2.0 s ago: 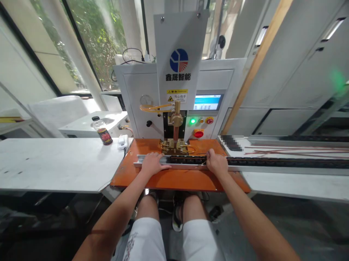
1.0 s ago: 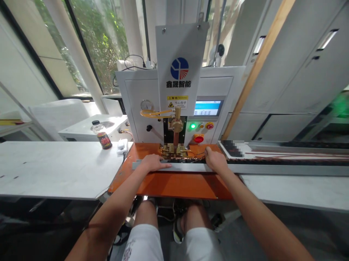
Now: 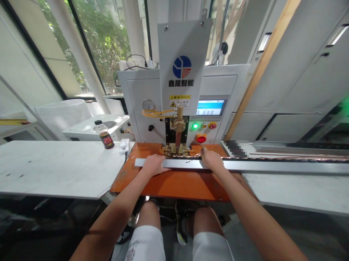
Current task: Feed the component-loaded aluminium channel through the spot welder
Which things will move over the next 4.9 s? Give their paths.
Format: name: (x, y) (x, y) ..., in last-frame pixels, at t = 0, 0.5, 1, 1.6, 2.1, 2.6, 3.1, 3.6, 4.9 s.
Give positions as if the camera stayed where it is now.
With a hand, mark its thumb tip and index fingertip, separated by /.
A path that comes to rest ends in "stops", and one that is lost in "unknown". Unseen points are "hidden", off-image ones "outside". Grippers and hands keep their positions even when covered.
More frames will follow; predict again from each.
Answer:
right hand: (203, 153)/(203, 152) (204, 153)/(204, 153) (205, 154)/(204, 153) (205, 154)/(204, 154) (205, 155)/(205, 155) (205, 155)/(204, 155) (203, 151)/(204, 154) (193, 149)/(193, 153) (183, 151)/(184, 152)

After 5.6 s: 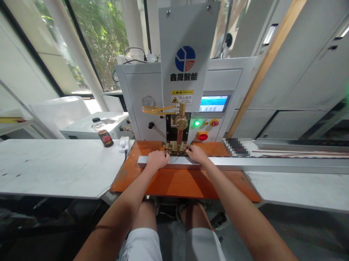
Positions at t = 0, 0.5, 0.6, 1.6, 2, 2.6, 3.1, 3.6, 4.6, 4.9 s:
right hand: (184, 149)/(185, 150) (184, 150)/(185, 151) (184, 150)/(186, 151) (185, 150)/(185, 151) (185, 149)/(186, 152) (187, 146)/(188, 149) (189, 145)/(189, 148) (190, 144)/(192, 150) (206, 138)/(204, 142) unknown

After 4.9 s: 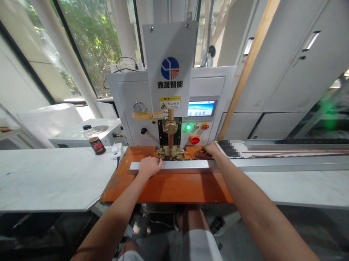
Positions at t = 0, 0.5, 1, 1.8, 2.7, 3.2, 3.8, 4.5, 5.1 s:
long aluminium channel with black components: (239, 165) (236, 165) (235, 164) (238, 166) (237, 170) (237, 169) (239, 170) (235, 169) (233, 169)
left hand: (161, 160)/(156, 165) (161, 160)/(156, 165) (162, 160)/(156, 165) (161, 162)/(157, 166) (153, 166)/(149, 171) (152, 166)/(151, 166) (174, 167)/(168, 163) (170, 171)/(163, 163) (162, 172)/(156, 164)

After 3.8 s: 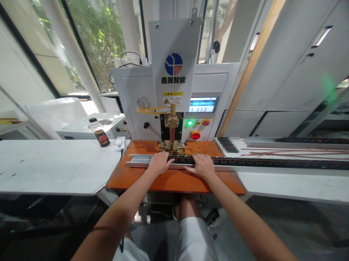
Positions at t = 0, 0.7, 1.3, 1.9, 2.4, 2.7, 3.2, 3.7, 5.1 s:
long aluminium channel with black components: (236, 164) (233, 163) (231, 163) (229, 163) (225, 163) (224, 163) (222, 163) (218, 163) (212, 163)
left hand: (174, 160)/(169, 156) (171, 164)/(164, 156) (163, 164)/(158, 157) (160, 162)/(156, 154) (169, 156)/(166, 156) (168, 157)/(163, 158) (162, 157)/(159, 159) (151, 156)/(149, 160) (158, 156)/(156, 159)
right hand: (185, 166)/(192, 157) (180, 166)/(189, 158) (173, 166)/(183, 158) (167, 165)/(179, 158) (165, 165)/(175, 158) (162, 164)/(172, 159) (167, 167)/(175, 156) (180, 165)/(190, 158) (173, 167)/(181, 156)

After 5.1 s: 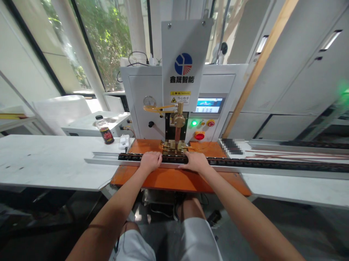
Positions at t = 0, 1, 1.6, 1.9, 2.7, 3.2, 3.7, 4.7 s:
long aluminium channel with black components: (216, 164) (213, 163) (210, 163) (209, 163) (204, 163) (204, 162) (203, 162) (200, 162)
left hand: (162, 155)/(159, 158) (162, 154)/(157, 156) (172, 158)/(167, 157) (171, 158)/(166, 157) (159, 157)/(155, 157) (167, 156)/(163, 156) (171, 156)/(169, 158) (165, 155)/(162, 157)

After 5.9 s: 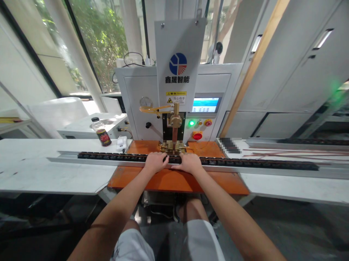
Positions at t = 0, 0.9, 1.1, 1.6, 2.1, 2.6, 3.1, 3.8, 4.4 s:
long aluminium channel with black components: (194, 162) (191, 162) (188, 162) (187, 161) (187, 161) (183, 161) (181, 161) (179, 161) (177, 160)
left hand: (168, 157)/(165, 158) (160, 156)/(157, 158) (158, 156)/(155, 157) (157, 156)/(155, 157) (157, 156)/(155, 158) (156, 154)/(154, 155) (174, 158)/(167, 157) (168, 158)/(163, 156) (166, 159)/(159, 157)
right hand: (171, 166)/(182, 159) (182, 167)/(188, 155) (180, 168)/(189, 158) (179, 166)/(189, 158) (179, 165)/(188, 158) (173, 166)/(183, 157) (171, 165)/(181, 157) (177, 167)/(185, 155) (175, 165)/(185, 157)

